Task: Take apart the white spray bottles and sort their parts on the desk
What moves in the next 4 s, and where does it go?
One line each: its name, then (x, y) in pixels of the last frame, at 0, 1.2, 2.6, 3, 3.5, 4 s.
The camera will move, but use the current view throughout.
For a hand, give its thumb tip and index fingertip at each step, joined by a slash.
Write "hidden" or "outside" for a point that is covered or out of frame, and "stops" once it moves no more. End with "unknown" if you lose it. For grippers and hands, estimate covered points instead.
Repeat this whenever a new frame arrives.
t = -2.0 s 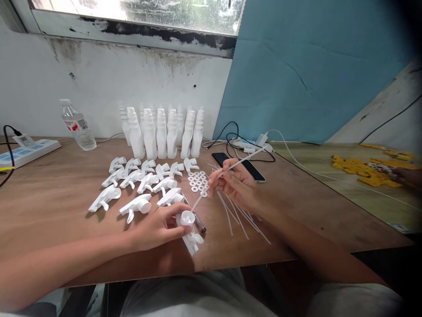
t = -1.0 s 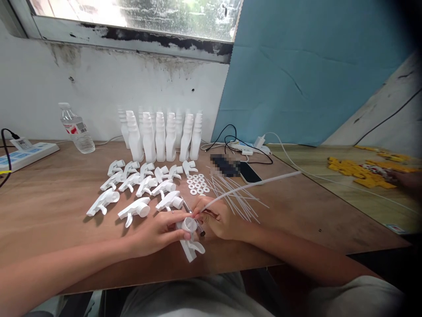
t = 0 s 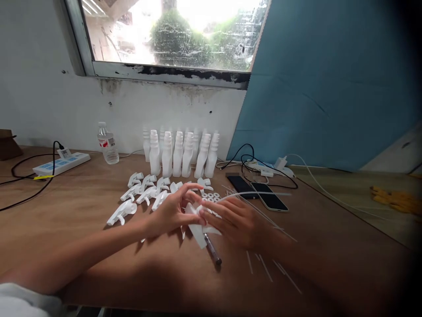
white trigger spray head: (197, 228) (384, 109) (264, 151) (266, 143) (241, 146) (218, 155)
thin white dip tube: (243, 194) (258, 119) hidden hidden hidden hidden
white plastic bottle body: (155, 154) (148, 142) (199, 218) (221, 211) (228, 206) (224, 229)
left hand: (205, 222)/(203, 191) (153, 141)/(150, 128) (198, 215)/(219, 198) (223, 214)/(234, 181) (219, 167)/(213, 160) (219, 168)/(226, 148)
right hand: (216, 221)/(202, 216) (352, 101)/(325, 107) (234, 161)/(218, 162) (231, 159)/(224, 165) (224, 155)/(226, 156) (221, 170)/(211, 165)

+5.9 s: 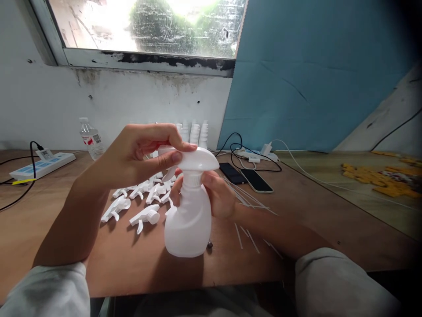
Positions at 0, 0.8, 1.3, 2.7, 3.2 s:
left hand: (185, 160)/(180, 161) (182, 166)/(175, 166) (182, 169)/(176, 170) (168, 155)/(185, 143) (146, 121)/(154, 132)
right hand: (198, 175)/(177, 186) (196, 188)/(178, 202) (195, 193)/(179, 200) (189, 204)/(180, 212) (187, 201)/(180, 209)

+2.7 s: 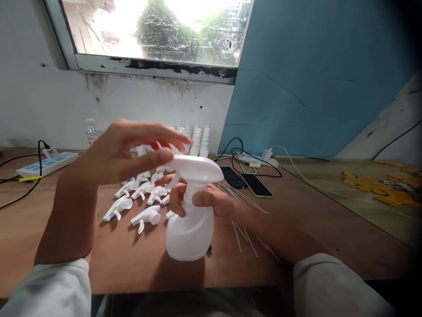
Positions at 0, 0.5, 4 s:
white trigger spray head: (195, 170) (196, 171) (44, 130)
white plastic bottle body: (190, 229) (190, 229) (73, 170)
left hand: (175, 157)/(191, 147) (155, 125)/(161, 135) (129, 145)/(128, 134)
right hand: (192, 203)/(183, 210) (190, 200)/(183, 207) (217, 194)/(222, 199)

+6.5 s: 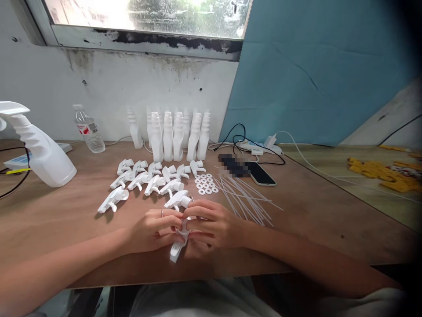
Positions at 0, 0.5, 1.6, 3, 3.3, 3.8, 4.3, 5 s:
left hand: (182, 238)/(182, 232) (181, 238)/(183, 232) (182, 237)/(183, 231) (180, 238)/(180, 220) (181, 241)/(183, 219) (182, 245)/(186, 226) stops
right hand: (191, 236)/(187, 228) (192, 235)/(186, 228) (191, 232)/(186, 230) (239, 178)/(242, 181) (252, 190)/(257, 190) (253, 194)/(259, 195) unknown

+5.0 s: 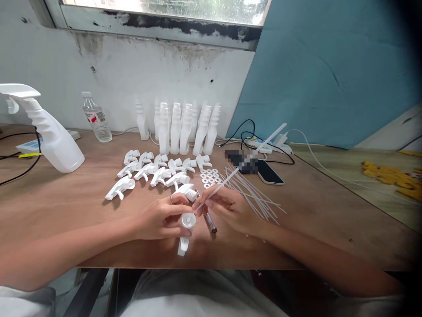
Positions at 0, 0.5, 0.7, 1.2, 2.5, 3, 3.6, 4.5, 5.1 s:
white trigger spray head: (186, 232) (186, 232) (186, 233) (185, 234) (185, 234) (208, 251) (198, 249) (293, 172) hidden
thin white dip tube: (239, 167) (245, 170) (209, 166) (205, 182) (199, 171) (215, 183) (199, 196) (226, 118) (274, 83)
white plastic bottle body: (164, 129) (164, 129) (164, 129) (164, 129) (164, 129) (164, 129) (162, 129) (161, 134) (160, 140)
left hand: (187, 235)/(195, 217) (189, 235)/(195, 219) (189, 236)/(190, 223) (189, 234)/(192, 221) (188, 231)/(191, 217) (168, 125)/(160, 116) (165, 114)/(159, 109) unknown
right hand: (208, 201)/(203, 205) (203, 207)/(197, 212) (195, 210)/(193, 213) (192, 214)/(195, 220) (192, 214)/(193, 215) (210, 221)/(213, 226) (201, 221)/(206, 229) (269, 177)/(272, 151) outside/(409, 21)

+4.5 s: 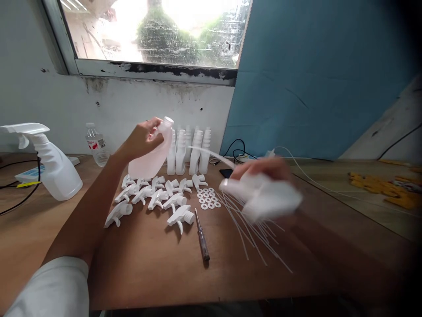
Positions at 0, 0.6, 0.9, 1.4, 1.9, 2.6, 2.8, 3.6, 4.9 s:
white trigger spray head: (265, 197) (384, 71) (275, 98) (231, 132) (251, 117) (196, 160) (197, 161) (197, 167) (205, 177)
thin white dip tube: (210, 152) (244, 124) (224, 138) hidden hidden hidden hidden hidden hidden
white plastic bottle body: (158, 160) (157, 168) (167, 182) (209, 207) (219, 187) (202, 244) (201, 247) (206, 252) (222, 265)
right hand: (248, 201)/(247, 179) (335, 96)/(316, 94) (266, 116)/(244, 116) (229, 154)/(210, 148) (247, 135)/(234, 140) (199, 170)/(189, 179) (204, 172)/(188, 181) (197, 180)/(187, 184) (192, 196)/(185, 215)

